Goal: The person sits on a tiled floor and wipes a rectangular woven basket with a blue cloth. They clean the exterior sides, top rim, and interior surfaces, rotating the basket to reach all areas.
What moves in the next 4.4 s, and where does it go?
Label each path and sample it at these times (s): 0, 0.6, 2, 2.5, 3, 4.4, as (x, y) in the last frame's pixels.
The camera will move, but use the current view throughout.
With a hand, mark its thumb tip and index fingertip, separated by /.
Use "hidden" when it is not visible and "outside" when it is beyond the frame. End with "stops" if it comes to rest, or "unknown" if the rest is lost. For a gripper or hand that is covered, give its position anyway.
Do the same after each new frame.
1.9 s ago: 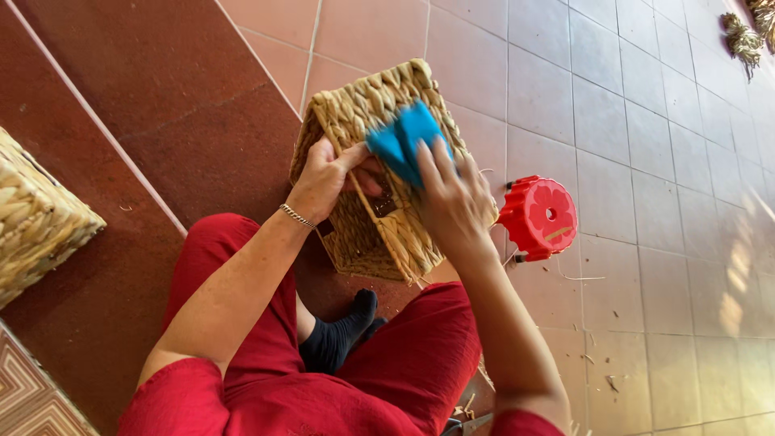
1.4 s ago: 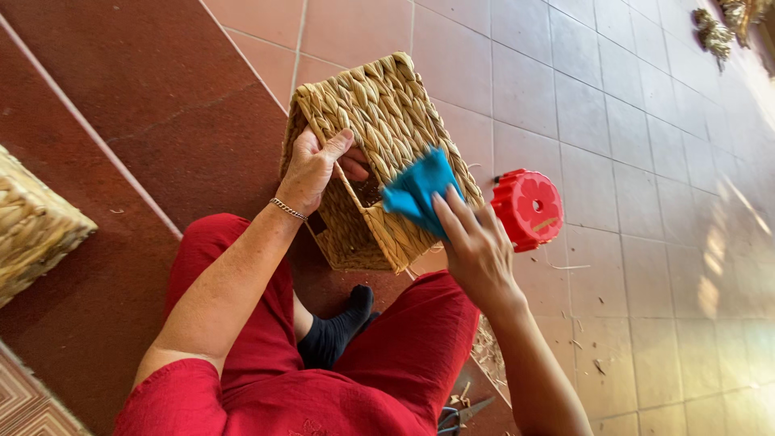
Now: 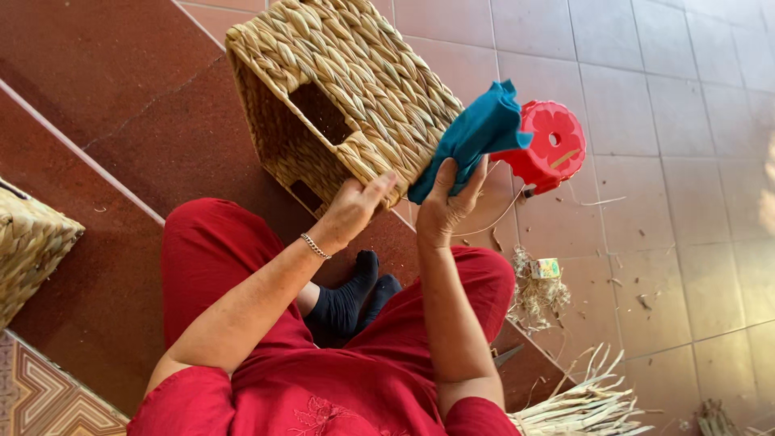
rectangular woven basket: (343, 107) (273, 88) (240, 147) (228, 144) (237, 146) (249, 154)
blue cloth: (475, 136) (394, 161) (323, 121) (388, 113) (134, 158) (117, 186)
left hand: (393, 177)/(396, 197) (229, 130)/(265, 112) (125, 225)/(161, 182) (127, 219)/(175, 179) (136, 217)/(171, 179) (159, 242)/(185, 199)
right hand: (447, 158)/(481, 143) (377, 175)/(404, 153) (329, 167)/(332, 124) (391, 138)/(397, 109) (225, 199)/(187, 161) (218, 226)/(176, 195)

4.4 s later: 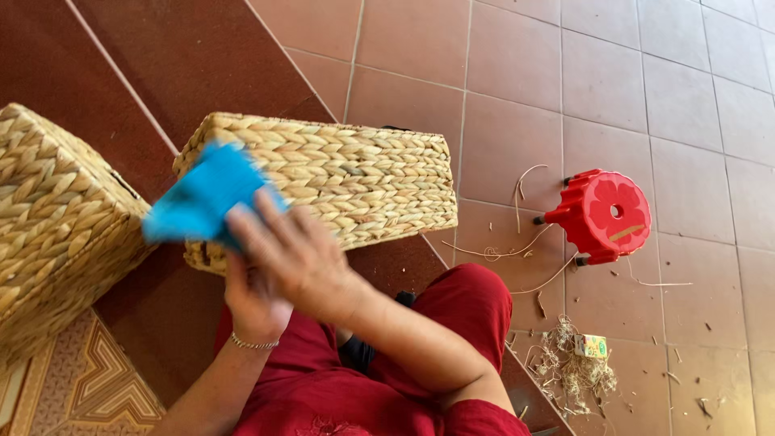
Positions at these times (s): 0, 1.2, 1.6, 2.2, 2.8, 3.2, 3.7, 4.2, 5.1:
rectangular woven basket: (317, 185) (312, 169) (342, 184) (333, 224) (312, 230) (324, 222) (317, 230) (344, 218) (382, 218)
blue cloth: (208, 200) (433, 178) (512, 193) (390, 208) (446, 263) (442, 232) (404, 184) (396, 186) (475, 228)
second woven basket: (58, 224) (58, 224) (58, 224) (58, 224) (58, 224) (58, 224) (58, 224) (58, 224) outside
left hand: (227, 252)/(254, 216) (235, 211)/(272, 179) (265, 216)/(305, 201) (246, 286)/(271, 235) (196, 267)/(201, 242) (231, 258)/(234, 239) (219, 268)/(221, 248) (281, 254)/(267, 234) (145, 131)/(59, 81)
right hand: (280, 246)/(254, 216) (427, 200)/(445, 179) (498, 209)/(516, 193) (407, 250)/(413, 216) (437, 253)/(439, 250) (431, 238)/(450, 221) (410, 214)/(414, 188) (413, 230)/(416, 200) (471, 239)/(483, 223)

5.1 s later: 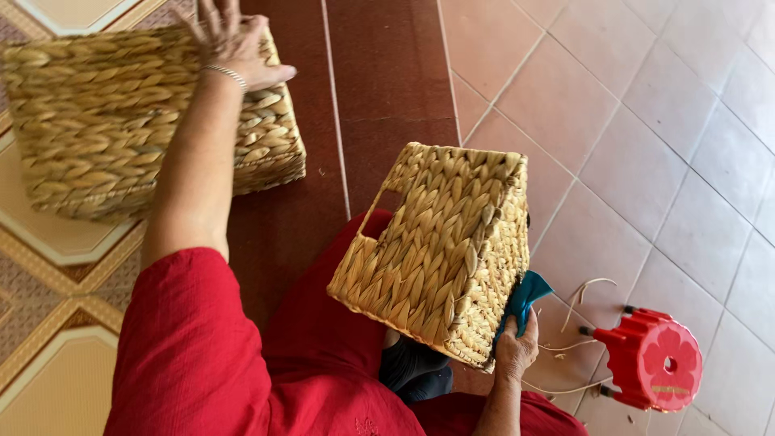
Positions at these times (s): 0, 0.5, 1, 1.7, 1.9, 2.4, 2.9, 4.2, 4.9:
rectangular woven basket: (438, 248) (432, 253) (404, 234) (406, 220) (427, 230) (404, 218) (410, 216) (469, 247) (474, 258)
blue cloth: (522, 305) (522, 310) (501, 291) (492, 297) (435, 203) (489, 298) (495, 293) (559, 361) (443, 207)
second woven basket: (151, 121) (144, 197) (133, 323) (133, 323) (133, 323) hidden hidden hidden hidden
right hand: (514, 313)/(532, 304) (513, 320)/(529, 310) (491, 305)/(512, 291) (475, 304)/(498, 295) (425, 266)/(451, 241) (484, 291)/(499, 285) (500, 284)/(500, 278) (559, 359)/(569, 362) (458, 257)/(465, 226)

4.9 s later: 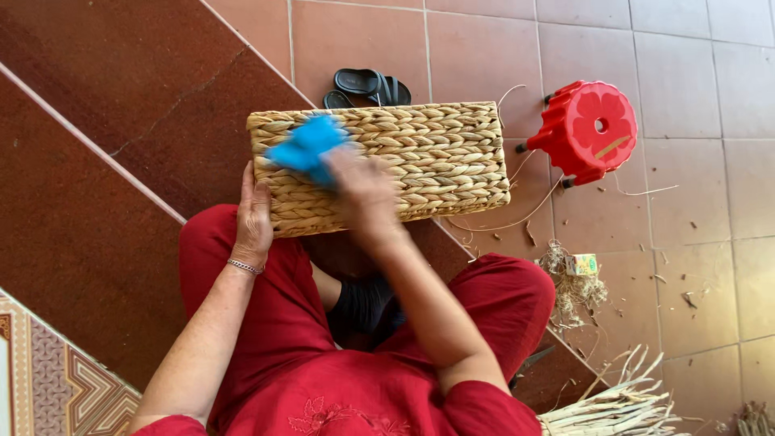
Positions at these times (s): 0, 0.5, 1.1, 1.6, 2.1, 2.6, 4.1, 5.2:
rectangular woven basket: (380, 167) (381, 166) (383, 162) (384, 163) (400, 188) (401, 190) (392, 214) (373, 204)
blue cloth: (310, 149) (312, 135) (454, 114) (470, 130) (284, 146) (505, 111) (524, 220) (505, 210)
left hand: (263, 180)/(261, 157) (270, 179)/(262, 161) (277, 171)/(263, 147) (292, 183)/(266, 155) (319, 225)/(283, 187) (328, 224)/(289, 187) (401, 180)/(394, 183) (455, 174)/(451, 172)
right hand: (361, 181)/(341, 151) (344, 177)/(333, 148) (444, 146)/(451, 121) (467, 163)/(475, 133) (336, 185)/(312, 151) (495, 144)/(502, 119) (505, 235)/(536, 222) (488, 227)/(520, 215)

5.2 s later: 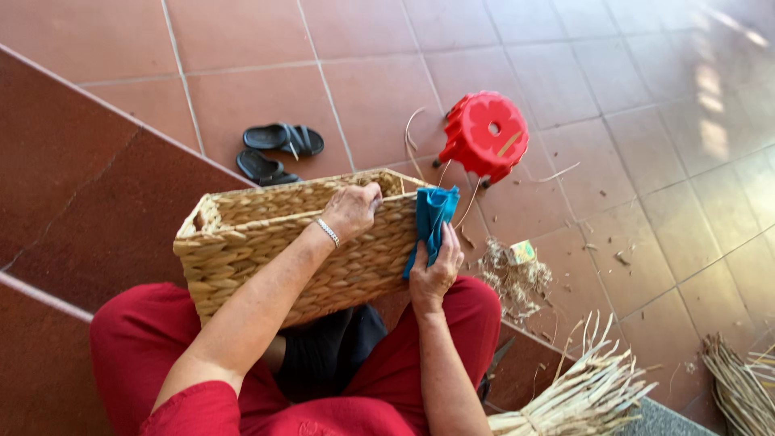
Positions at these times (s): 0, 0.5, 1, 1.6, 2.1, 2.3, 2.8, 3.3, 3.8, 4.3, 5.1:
rectangular woven basket: (309, 248) (307, 249) (312, 248) (320, 217) (324, 209) (323, 215) (312, 217) (305, 200) (330, 216) (332, 222) (333, 225)
blue cloth: (432, 222) (425, 211) (430, 197) (343, 193) (226, 295) (339, 210) (450, 172) (449, 195) (425, 213) (310, 295) (353, 275)
left hand: (380, 201)/(377, 199) (321, 209)/(302, 213) (250, 216)/(235, 221) (235, 193)/(218, 215) (237, 191)/(218, 212) (224, 195)/(218, 200) (220, 250)/(195, 236) (229, 270)/(166, 217) (306, 315)/(256, 256) (250, 256)/(239, 259) (229, 255)/(256, 265)
right hand: (422, 242)/(446, 223) (418, 231)/(440, 214) (423, 215)/(443, 196) (382, 224)/(367, 197) (286, 305)/(258, 286) (369, 240)/(358, 214) (448, 179)/(450, 170) (447, 194)/(443, 189) (426, 219)/(429, 203) (352, 303)/(333, 288) (391, 289)/(371, 274)

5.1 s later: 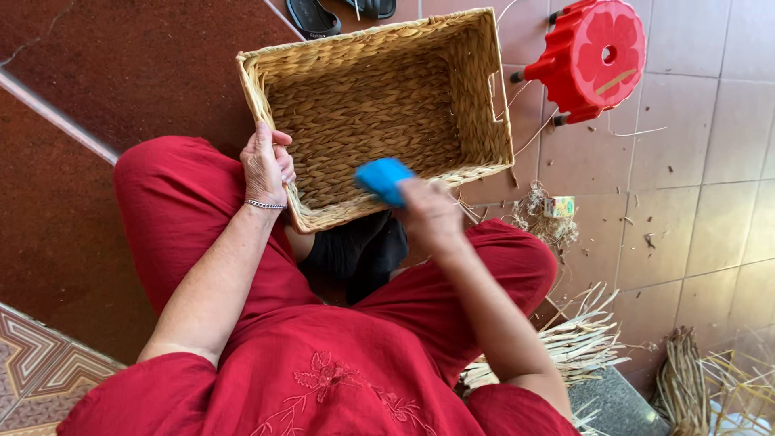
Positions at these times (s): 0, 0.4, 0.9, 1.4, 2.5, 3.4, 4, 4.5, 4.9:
rectangular woven basket: (378, 119) (381, 126) (390, 127) (389, 129) (370, 129) (376, 129) (381, 124) (397, 112) outside
blue cloth: (385, 180) (489, 67) (264, 80) (434, 24) (324, 41) (371, 177) (458, 148) (440, 156) (480, 131)
left hand: (257, 120)/(285, 140) (268, 121)/(288, 126) (274, 125)/(292, 131) (279, 128)/(296, 134) (255, 133)/(287, 148) (260, 124)/(286, 146) (288, 128)/(301, 139) (327, 92)/(345, 110) outside
right hand: (420, 206)/(405, 185) (491, 82)/(508, 51) (302, 95)/(265, 65) (427, 39)/(436, 14) (369, 78)/(341, 41) (391, 208)/(384, 189) (462, 180)/(463, 157) (453, 181)/(451, 153) (481, 145)/(492, 117)

